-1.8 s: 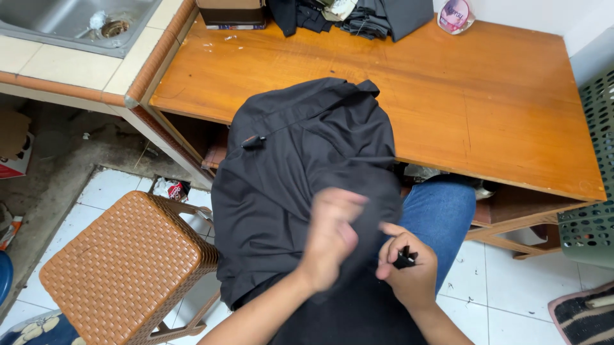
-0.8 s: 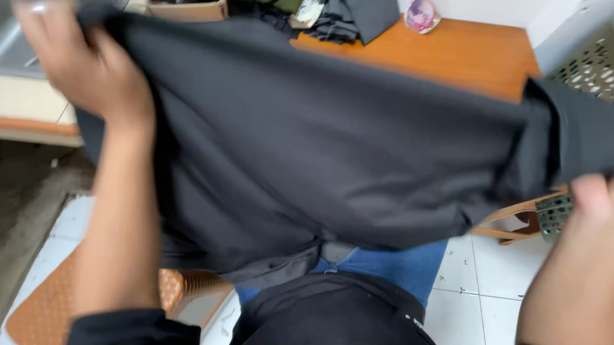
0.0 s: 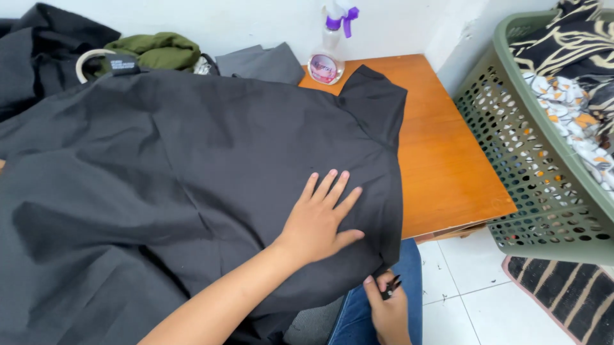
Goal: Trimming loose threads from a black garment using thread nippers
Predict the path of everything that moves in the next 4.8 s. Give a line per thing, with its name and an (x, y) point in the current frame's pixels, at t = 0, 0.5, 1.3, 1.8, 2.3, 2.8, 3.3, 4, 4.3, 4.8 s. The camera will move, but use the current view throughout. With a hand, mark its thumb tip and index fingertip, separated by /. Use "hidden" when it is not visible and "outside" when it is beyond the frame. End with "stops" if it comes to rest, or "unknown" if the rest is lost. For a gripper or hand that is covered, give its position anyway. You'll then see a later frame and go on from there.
black garment: (197, 187) (175, 201) (178, 224) (178, 224) (178, 224) (178, 237) (185, 248) (190, 269) (189, 256) (191, 248)
black thread nippers: (391, 287) (387, 315) (401, 335) outside outside outside outside outside outside outside
left hand: (359, 233)/(356, 191) (246, 155)/(264, 141) (233, 291)/(221, 334) outside outside outside outside outside outside outside
right hand: (371, 280)/(384, 295) (350, 299)/(380, 320) (362, 320)/outside outside outside (598, 325)/(594, 327) outside outside outside outside

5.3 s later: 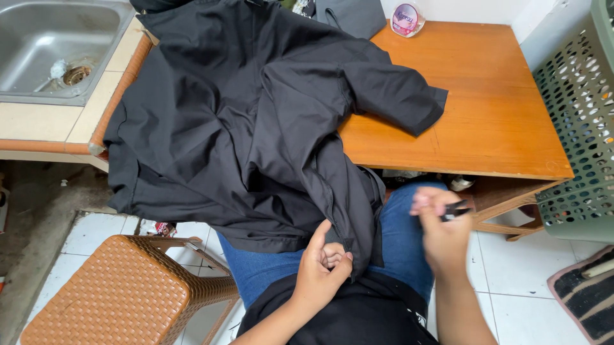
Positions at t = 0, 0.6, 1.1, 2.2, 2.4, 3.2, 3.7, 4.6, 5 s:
black garment: (261, 125) (260, 123) (260, 123) (263, 127) (256, 128) (259, 123) (249, 126) (246, 124) (244, 124)
black thread nippers: (455, 210) (405, 255) (356, 287) (353, 290) (348, 288) (358, 286) (368, 291) (374, 258) (412, 244)
left hand: (350, 257)/(332, 218) (353, 249)/(348, 225) (344, 140)/(344, 137) (254, 101)/(257, 95) (240, 88)/(237, 91) (262, 101)/(266, 94) (275, 177)/(276, 182) (331, 247)/(333, 243) (317, 226)/(331, 220)
right hand: (423, 203)/(436, 216) (373, 249)/(405, 249) (350, 256)/(358, 273) (361, 258)/(361, 278) (364, 260)/(362, 278) (363, 258)/(366, 277) (364, 261)/(368, 282) (343, 244)/(372, 262) (379, 222)/(404, 254)

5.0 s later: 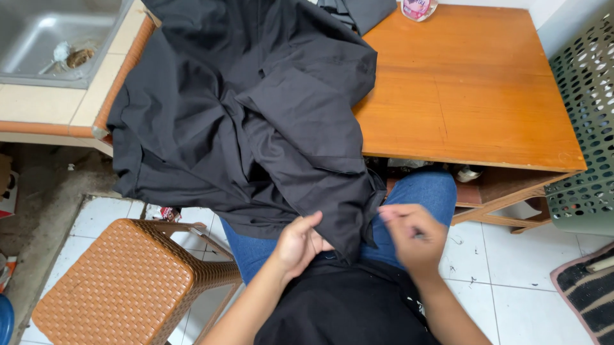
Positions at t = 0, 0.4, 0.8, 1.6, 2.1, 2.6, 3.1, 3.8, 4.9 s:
black thread nippers: (418, 234) (576, 256) (389, 282) (405, 289) hidden hidden hidden (396, 250) (382, 260)
left hand: (322, 214)/(336, 208) (299, 182)/(325, 175) (317, 192)/(342, 182) (355, 236)/(344, 234) (354, 236)/(339, 227) (355, 235)/(323, 229) (356, 235)/(327, 228) (357, 236)/(321, 230) (327, 208)/(326, 187)
right hand: (385, 210)/(409, 243) (545, 217)/(549, 247) (345, 275)/(388, 274) (381, 285)/(398, 283) (379, 251)/(375, 239) (372, 247)/(368, 236) (373, 245)/(369, 238) (381, 254)/(368, 227) (356, 242)/(380, 263)

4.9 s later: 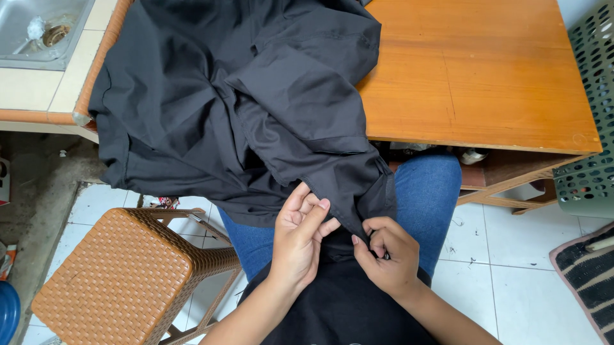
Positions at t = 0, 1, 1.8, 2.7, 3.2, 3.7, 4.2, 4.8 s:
black thread nippers: (385, 255) (385, 253) (405, 234) (413, 231) (413, 229) (416, 228) (413, 236) (409, 240)
left hand: (326, 201)/(325, 178) (336, 202)/(338, 223) (313, 188)/(328, 193) (350, 234)/(348, 235) (358, 252)/(359, 243) (358, 245)/(358, 242) (361, 244)/(356, 242) (357, 246)/(352, 257)
right hand: (357, 236)/(382, 258) (352, 239)/(380, 256) (365, 235)/(395, 248) (374, 227)/(403, 249) (378, 224)/(404, 247) (378, 223)/(405, 245) (377, 229)/(402, 252) (374, 232)/(401, 255)

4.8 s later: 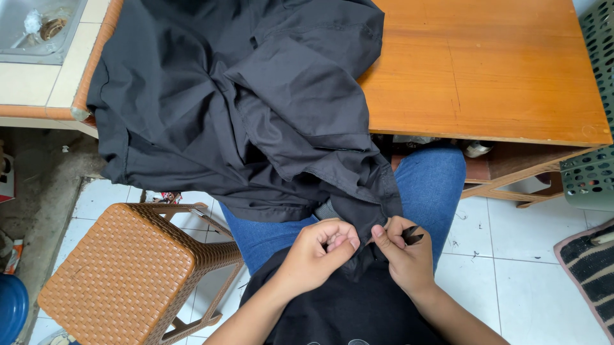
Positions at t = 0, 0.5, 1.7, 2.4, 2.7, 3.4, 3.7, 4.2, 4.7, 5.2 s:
black garment: (245, 96) (244, 96) (247, 107) (246, 110) (246, 108) (244, 106) (244, 107) (243, 107) (244, 104) (245, 101)
black thread nippers: (412, 235) (413, 234) (389, 243) (373, 242) (372, 242) (371, 240) (371, 240) (372, 237) (434, 238) (415, 249)
left hand: (358, 241)/(352, 252) (351, 237)/(349, 243) (364, 249)/(366, 248) (367, 250)/(370, 248) (368, 251)/(372, 248) (368, 251)/(373, 250) (369, 250)/(373, 249) (370, 252)/(373, 251) (210, 195)/(208, 201) (345, 210)/(349, 189)
right hand: (376, 226)/(402, 250) (378, 224)/(406, 248) (386, 246)/(384, 229) (381, 248)/(377, 234) (379, 249)/(374, 234) (376, 249)/(374, 232) (376, 247)/(375, 233) (380, 244)/(377, 234) (412, 226)/(429, 241) (386, 241)/(414, 257)

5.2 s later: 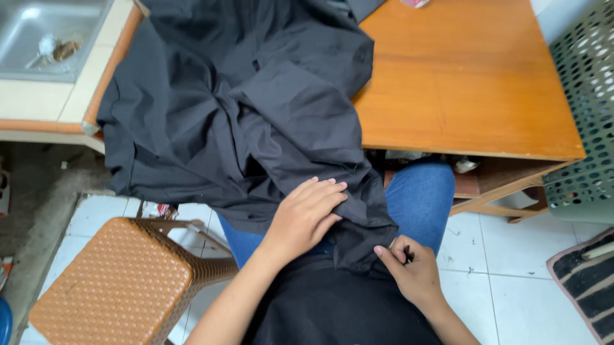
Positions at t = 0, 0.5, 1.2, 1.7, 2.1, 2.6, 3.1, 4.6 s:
black garment: (249, 115) (259, 107) (257, 101) (255, 106) (253, 105) (253, 107) (251, 105) (248, 119)
black thread nippers: (408, 254) (495, 254) (509, 240) (523, 234) (522, 235) (531, 225) (524, 241) (408, 252)
left hand: (342, 215)/(345, 195) (338, 192)/(325, 208) (311, 215)/(309, 187) (269, 168)/(271, 167) (274, 154)/(278, 154) (257, 149)/(262, 150) (270, 151)/(255, 128) (308, 253)/(329, 243)
right hand: (381, 247)/(407, 262) (466, 240)/(488, 259) (475, 230)/(496, 247) (496, 221)/(513, 241) (499, 220)/(513, 243) (511, 214)/(519, 232) (486, 234)/(513, 243) (373, 254)/(405, 265)

